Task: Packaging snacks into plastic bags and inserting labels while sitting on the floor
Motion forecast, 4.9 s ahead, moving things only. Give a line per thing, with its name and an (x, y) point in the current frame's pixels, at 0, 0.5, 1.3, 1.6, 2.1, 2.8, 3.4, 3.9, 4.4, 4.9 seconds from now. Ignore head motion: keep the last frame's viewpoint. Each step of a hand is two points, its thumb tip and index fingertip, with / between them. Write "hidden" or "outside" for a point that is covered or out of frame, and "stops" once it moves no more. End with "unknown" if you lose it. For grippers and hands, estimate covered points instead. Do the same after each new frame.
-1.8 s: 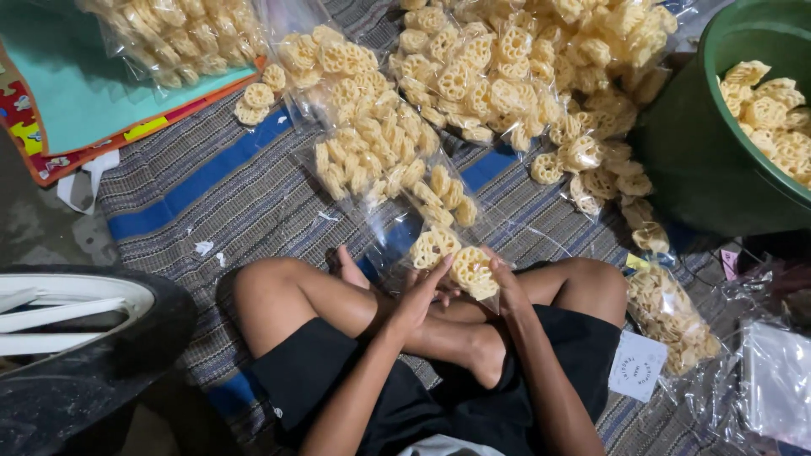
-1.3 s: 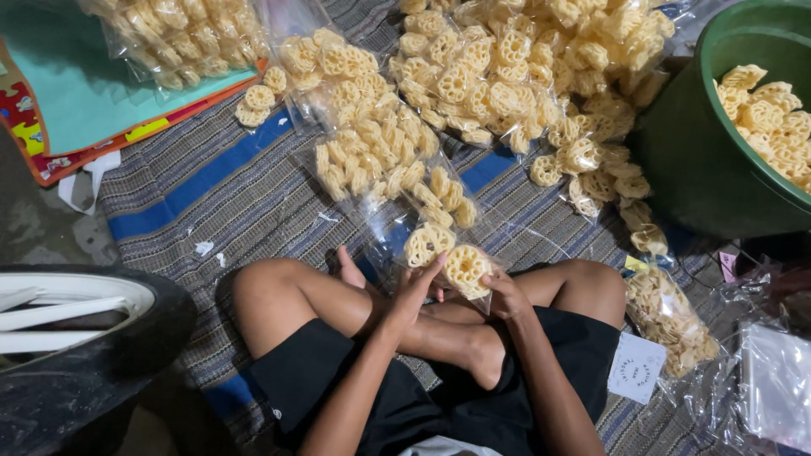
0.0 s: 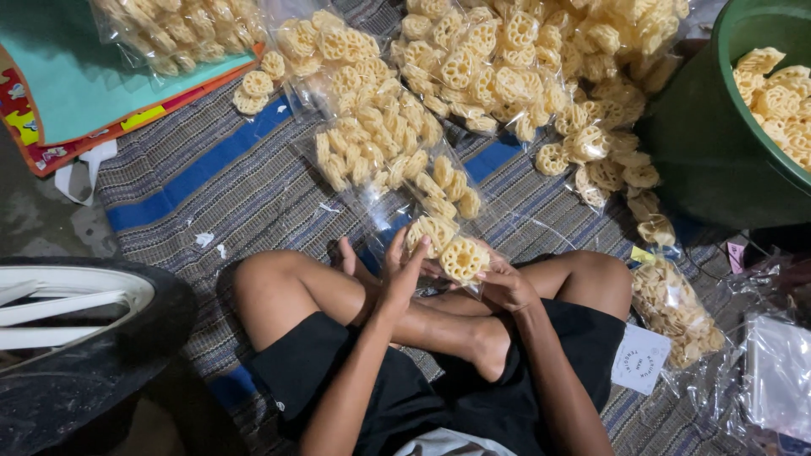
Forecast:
small clear packet of wheel crackers: (449, 250) (459, 254) (466, 261) (469, 264) (462, 259) (458, 266) (464, 271) (462, 274) (457, 263) (457, 262)
left hand: (420, 237)/(409, 222) (439, 243)/(425, 225) (440, 249)/(433, 244) (445, 253)/(436, 240) (443, 253)/(434, 239) (444, 262)/(443, 241) (448, 266)/(451, 241) (441, 264)/(443, 241) (442, 260)/(442, 245) (437, 254)/(438, 238)
right hand: (479, 276)/(461, 237) (482, 271)/(469, 239) (492, 267)/(477, 252) (502, 272)/(478, 246) (489, 255)/(480, 236) (496, 262)/(471, 243) (503, 273)/(470, 254) (492, 273)/(472, 253) (486, 253)/(472, 245) (484, 254)/(468, 237)

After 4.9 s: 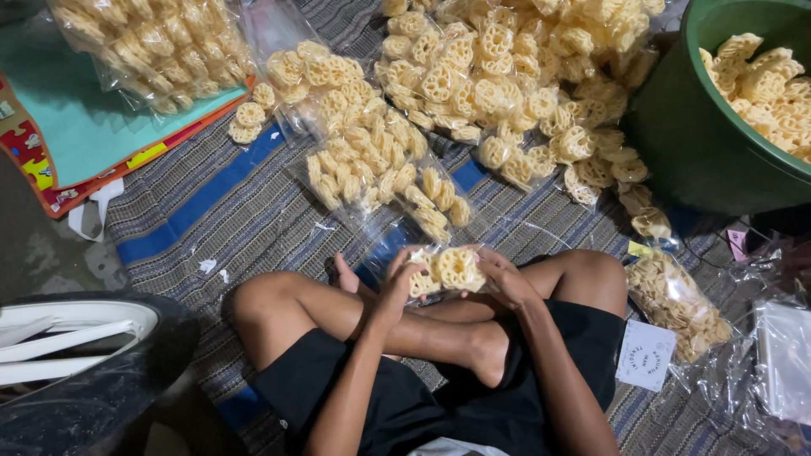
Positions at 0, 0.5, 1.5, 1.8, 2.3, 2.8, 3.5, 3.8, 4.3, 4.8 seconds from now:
small clear packet of wheel crackers: (445, 270) (446, 266) (444, 252) (442, 252) (447, 255) (443, 269) stops
left hand: (425, 263)/(426, 248) (419, 255)/(420, 241) (435, 256)/(417, 244) (432, 252)/(411, 237) (429, 261)/(421, 243) (405, 244)/(415, 252) (445, 259)/(434, 249) (445, 265)/(435, 251) (436, 255)/(425, 248) (432, 254)/(428, 251)
right hand: (470, 260)/(454, 244) (470, 269)/(450, 246) (464, 266)/(466, 238) (462, 257)/(463, 248) (483, 252)/(471, 240) (480, 241)/(475, 274) (476, 238)/(470, 253) (476, 238)/(474, 267) (497, 231)/(486, 257) (484, 236)/(484, 270)

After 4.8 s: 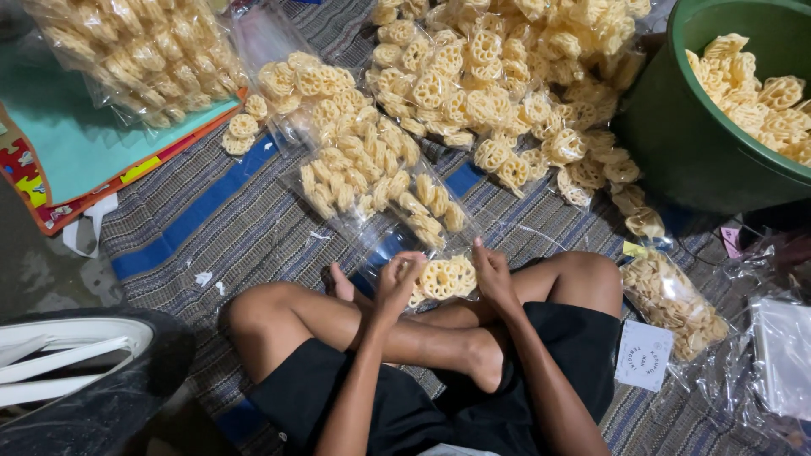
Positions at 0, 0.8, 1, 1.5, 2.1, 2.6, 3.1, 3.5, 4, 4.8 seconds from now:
small clear packet of wheel crackers: (442, 277) (438, 273) (435, 271) (445, 263) (453, 261) (446, 275) (503, 225) (503, 257) (455, 263) (410, 254)
left hand: (425, 259)/(421, 256) (393, 247)/(405, 257) (388, 246)/(403, 254) (424, 259)/(422, 264) (417, 275)/(429, 256) (425, 262)/(424, 254) (440, 269)/(421, 258) (408, 278)/(399, 264) (412, 270)/(408, 268) (430, 277)/(425, 279)
right hand: (476, 239)/(477, 273) (479, 240)/(479, 273) (455, 246)/(456, 257) (475, 247)/(463, 250) (514, 250)/(471, 264) (464, 277)/(456, 262) (510, 258)/(514, 235) (519, 251)/(518, 253) (464, 270)/(473, 265) (425, 279)/(429, 253)

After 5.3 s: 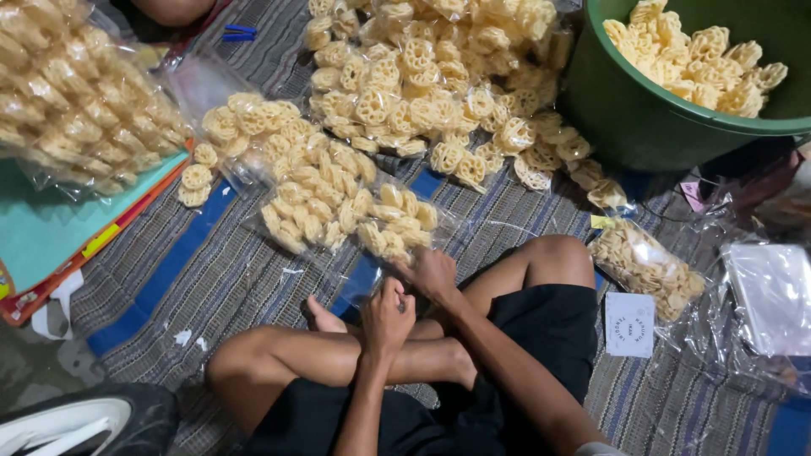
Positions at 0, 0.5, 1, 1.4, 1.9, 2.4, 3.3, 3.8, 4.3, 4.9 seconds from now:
small clear packet of wheel crackers: (464, 163) (464, 163) (464, 163) (464, 163) (461, 158) (468, 155) (413, 269) (414, 269) (411, 271) (413, 276)
left hand: (402, 297)/(399, 295) (409, 296)/(406, 292) (429, 316)/(423, 309) (437, 314)/(428, 303) (430, 300)/(425, 296) (425, 292)/(423, 291) (411, 281)/(393, 273) (420, 284)/(385, 265) stops
right hand: (393, 262)/(412, 259) (396, 267)/(410, 253) (410, 282)/(422, 272) (492, 200)/(494, 202) (473, 188)/(476, 172) (500, 189)/(498, 175) (421, 276)/(428, 253) (423, 277)/(430, 256) (428, 274)/(431, 259) (423, 280)/(428, 268)

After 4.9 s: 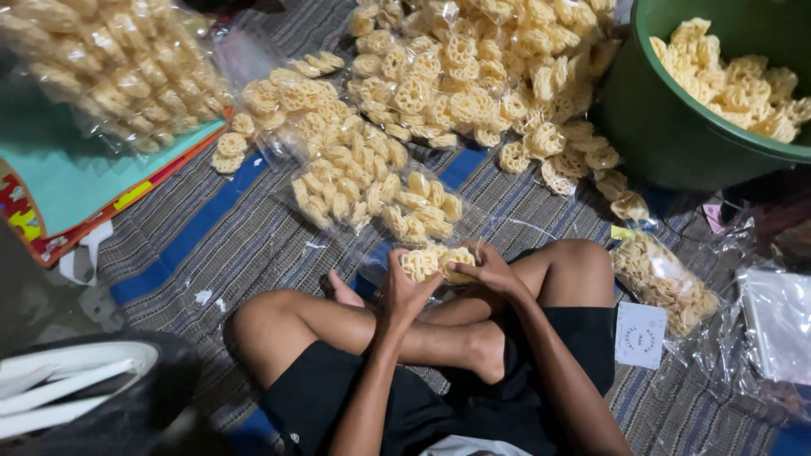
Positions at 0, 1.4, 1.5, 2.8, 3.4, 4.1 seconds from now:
small clear packet of wheel crackers: (437, 263) (425, 196) (424, 194) (390, 232) (373, 218) (383, 227)
large clear bag holding cracker packets: (417, 218) (417, 218) (417, 218) (410, 216) (400, 207) (404, 211)
left hand: (442, 277)/(407, 252) (429, 214)/(395, 188) (429, 212)/(395, 188) (408, 251)/(403, 226) (408, 251)/(406, 229) (422, 249)/(419, 234)
right hand: (445, 269)/(451, 258) (439, 205)/(443, 186) (437, 204)/(439, 186) (416, 269)/(419, 243) (410, 249)/(412, 250) (409, 255)/(415, 250)

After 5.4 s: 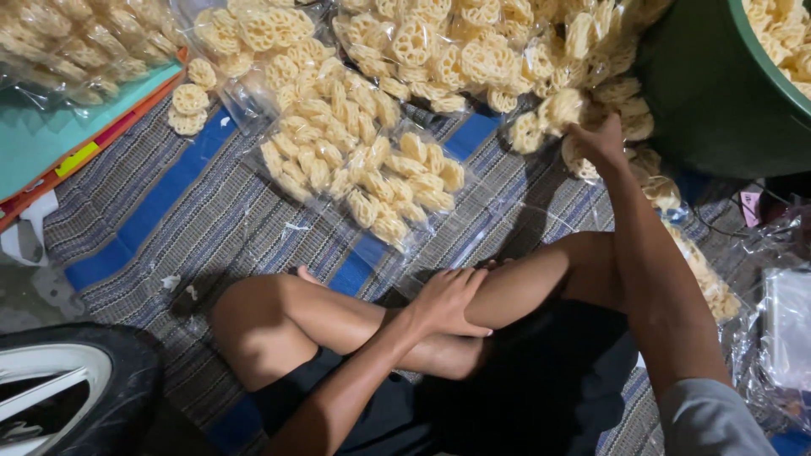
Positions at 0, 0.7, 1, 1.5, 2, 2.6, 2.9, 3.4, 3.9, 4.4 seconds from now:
small clear packet of wheel crackers: (547, 120) (503, 134) (503, 134) (498, 129) (456, 181) (439, 228) stops
left hand: (486, 337)/(486, 273) (495, 322)/(490, 278) (499, 314)/(490, 276) (495, 318)/(486, 280) (413, 244)/(398, 240) (426, 241)/(394, 206) (430, 243)/(392, 206) (423, 244)/(394, 208) (437, 243)/(403, 212) (433, 238)/(410, 218)
right hand: (570, 122)/(593, 113) (540, 135)/(551, 146) (510, 153)/(539, 110) (517, 143)/(528, 131) (519, 176)/(510, 185) (460, 245)/(463, 185) (451, 251)/(451, 207) (442, 249)/(450, 203) (449, 234)/(471, 200) (442, 240)/(469, 212)

